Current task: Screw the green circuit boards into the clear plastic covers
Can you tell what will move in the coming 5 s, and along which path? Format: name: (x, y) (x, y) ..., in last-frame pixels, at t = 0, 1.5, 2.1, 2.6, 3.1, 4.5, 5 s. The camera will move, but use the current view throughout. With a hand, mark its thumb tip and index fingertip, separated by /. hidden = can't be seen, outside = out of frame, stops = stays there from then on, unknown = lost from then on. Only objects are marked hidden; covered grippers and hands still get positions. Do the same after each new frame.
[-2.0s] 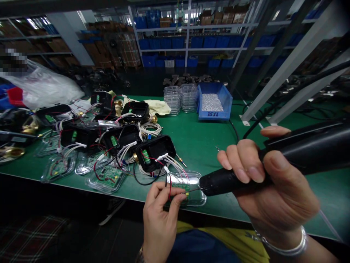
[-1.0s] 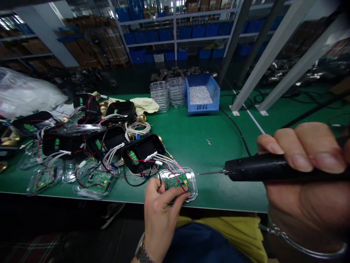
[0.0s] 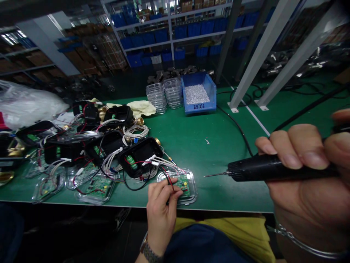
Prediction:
black electric screwdriver: (290, 167) (214, 181) (215, 181) (214, 180) (215, 180) (196, 166) (223, 146)
right hand: (313, 135)/(338, 120) (195, 185)/(196, 174) (197, 185)/(197, 174) (196, 184)/(196, 174) (198, 184)/(198, 174) (176, 167)/(186, 156) unknown

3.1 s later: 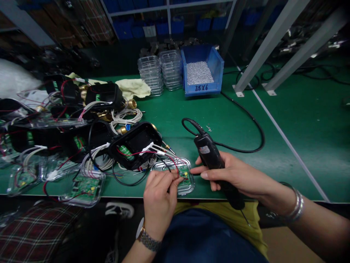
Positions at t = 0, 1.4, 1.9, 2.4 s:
black electric screwdriver: (220, 171) (216, 161) (257, 132) (294, 105)
left hand: (180, 179)/(181, 181) (179, 178)/(180, 180) (178, 178)/(180, 180) (179, 179)/(179, 173)
right hand: (201, 176)/(200, 164) (181, 161)/(197, 146) unknown

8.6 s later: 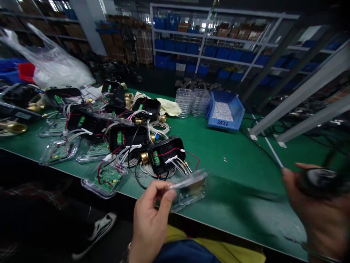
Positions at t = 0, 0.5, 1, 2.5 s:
clear plastic cover with green circuit board: (186, 191) (185, 173) (178, 206) (137, 172)
black meter housing with wires and brass fitting: (130, 138) (130, 138) (130, 138) (115, 126)
left hand: (173, 191)/(173, 191) (161, 161)/(166, 167) (158, 205)/(160, 214) (112, 139)/(98, 120)

